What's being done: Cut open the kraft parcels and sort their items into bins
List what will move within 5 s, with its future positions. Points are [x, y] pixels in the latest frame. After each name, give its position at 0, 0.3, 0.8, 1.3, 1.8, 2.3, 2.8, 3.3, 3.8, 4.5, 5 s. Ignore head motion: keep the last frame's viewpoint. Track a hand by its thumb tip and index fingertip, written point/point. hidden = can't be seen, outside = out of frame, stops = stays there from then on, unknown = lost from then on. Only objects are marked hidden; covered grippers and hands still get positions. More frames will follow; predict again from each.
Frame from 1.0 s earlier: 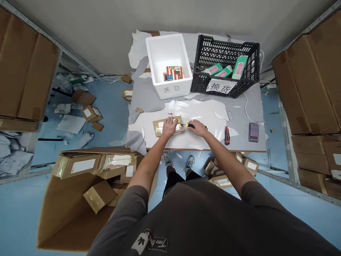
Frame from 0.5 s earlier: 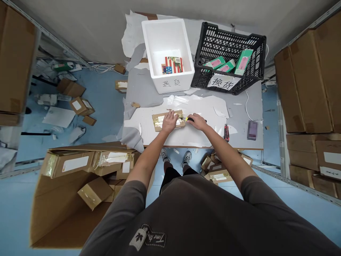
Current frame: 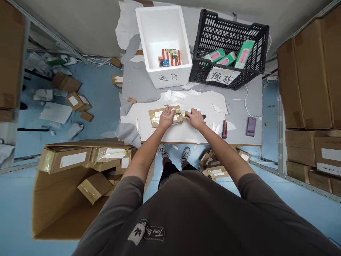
small taped kraft parcel with white label: [166, 117] [166, 117] [166, 118] [166, 117] [167, 113] [156, 121] stops
yellow and black utility knife: [193, 115] [194, 116] [192, 116] [196, 116] [181, 120] [174, 120] [177, 113] [179, 122] [182, 126] [177, 126] [180, 129]
left hand: [175, 113]/[175, 112] [174, 113]/[175, 113] [174, 114]/[175, 111] [175, 114]/[176, 113] [160, 119]/[158, 112] [153, 129]/[157, 124] [164, 128]/[165, 119] [165, 129]/[165, 114] [165, 129]/[165, 113] [164, 131]/[166, 120] [164, 132]/[165, 122]
right hand: [185, 117]/[185, 114] [184, 118]/[184, 113] [183, 115]/[183, 112] [189, 113]/[191, 113] [174, 113]/[181, 117] [162, 120]/[171, 117] [169, 109]/[174, 112] [172, 123]/[177, 125] [173, 124]/[177, 126] [172, 125]/[175, 127] [169, 127]/[175, 129]

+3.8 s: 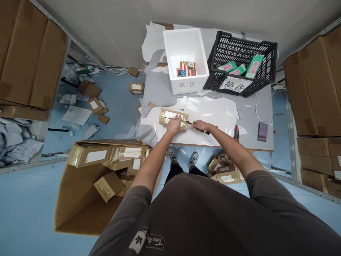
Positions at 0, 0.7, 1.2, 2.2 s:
left hand: [181, 131]/[181, 116] [180, 133]/[182, 122] [180, 133]/[181, 124] [182, 125]/[183, 114]
right hand: [189, 126]/[193, 128] [188, 127]/[191, 129] [186, 128]/[191, 130] [197, 124]/[196, 130]

